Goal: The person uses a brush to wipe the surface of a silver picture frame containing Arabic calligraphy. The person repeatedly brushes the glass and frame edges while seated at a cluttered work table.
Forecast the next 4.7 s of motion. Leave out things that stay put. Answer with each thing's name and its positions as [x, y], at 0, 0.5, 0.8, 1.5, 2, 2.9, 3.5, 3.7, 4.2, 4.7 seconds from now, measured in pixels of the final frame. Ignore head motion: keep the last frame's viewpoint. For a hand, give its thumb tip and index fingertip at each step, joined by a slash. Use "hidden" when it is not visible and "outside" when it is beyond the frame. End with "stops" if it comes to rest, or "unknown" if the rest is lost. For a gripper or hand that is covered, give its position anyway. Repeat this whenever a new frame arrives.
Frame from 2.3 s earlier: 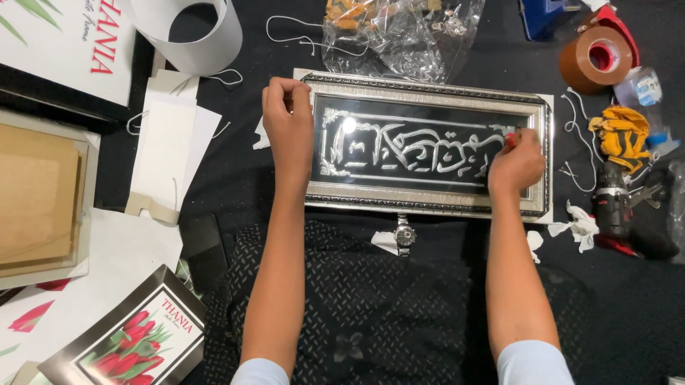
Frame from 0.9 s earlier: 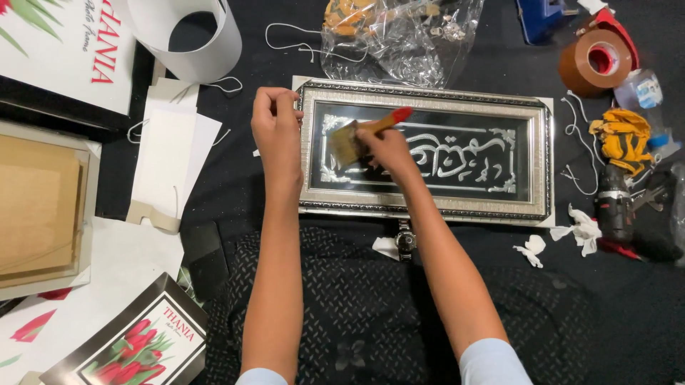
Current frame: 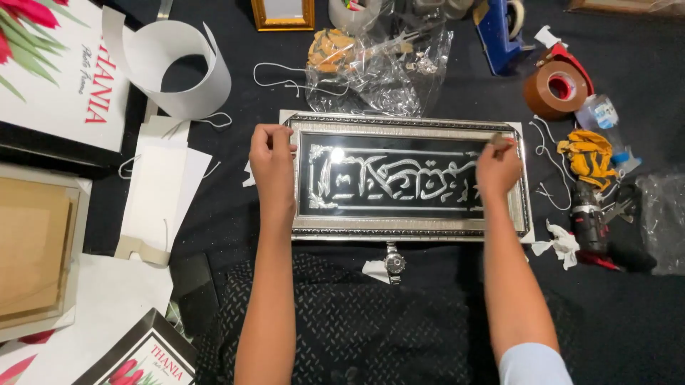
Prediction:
wooden paintbrush with red-tipped handle: [499, 144] [416, 131] [327, 141] [454, 127] [539, 135] [299, 154] [298, 156] [300, 167] [307, 197] [363, 136]
left hand: [285, 132]/[291, 136] [281, 131]/[288, 134] [278, 132]/[285, 134] [271, 133]/[277, 136] [275, 134]/[285, 137] stops
right hand: [489, 149]/[496, 147] [410, 141]/[416, 131] [311, 146]/[318, 141] [443, 130]/[447, 134] [538, 139]/[546, 140] [280, 173]/[294, 178] [296, 165]/[289, 159] [294, 201]/[289, 195] [299, 208]/[303, 209] [366, 144]/[361, 122]

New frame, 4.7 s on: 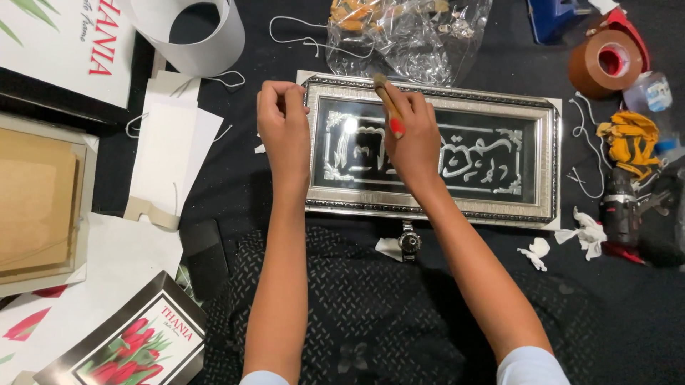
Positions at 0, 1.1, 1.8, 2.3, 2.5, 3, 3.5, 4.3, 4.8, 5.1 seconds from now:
wooden paintbrush with red-tipped handle: [389, 104] [474, 167] [364, 176] [367, 174] [425, 179] [600, 159] [511, 182] [534, 176] [546, 154] [503, 148]
left hand: [298, 92]/[304, 97] [303, 92]/[309, 97] [310, 91]/[316, 97] [304, 89]/[310, 96] [302, 90]/[306, 97] [300, 93]/[311, 100] [308, 93]/[318, 99] [308, 94]/[318, 99] [317, 94]/[326, 100] [329, 96]/[334, 101]
right hand: [391, 113]/[388, 87] [462, 176]/[468, 174] [362, 190]/[362, 177] [356, 175]/[360, 184] [410, 178]/[414, 189] [591, 162]/[600, 176] [507, 190]/[508, 182] [525, 174]/[518, 179] [544, 164]/[555, 153] [485, 151]/[487, 157]

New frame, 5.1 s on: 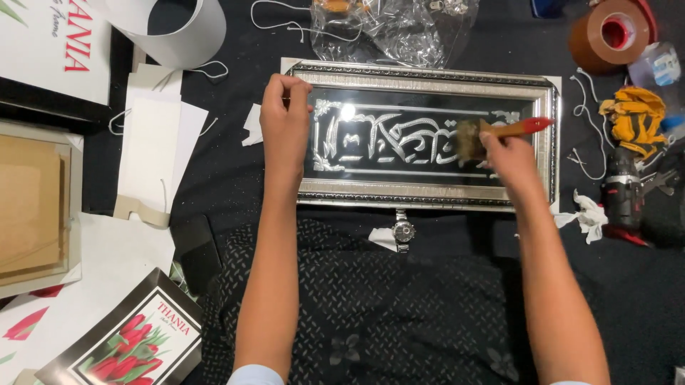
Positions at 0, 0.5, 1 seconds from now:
wooden paintbrush with red-tipped handle: [497, 133] [612, 161] [579, 162]
left hand: [304, 87]/[310, 91] [313, 94]/[318, 107] [313, 118]/[308, 120]
right hand: [478, 136]/[480, 142] [600, 171]/[606, 157] [582, 169]/[596, 156]

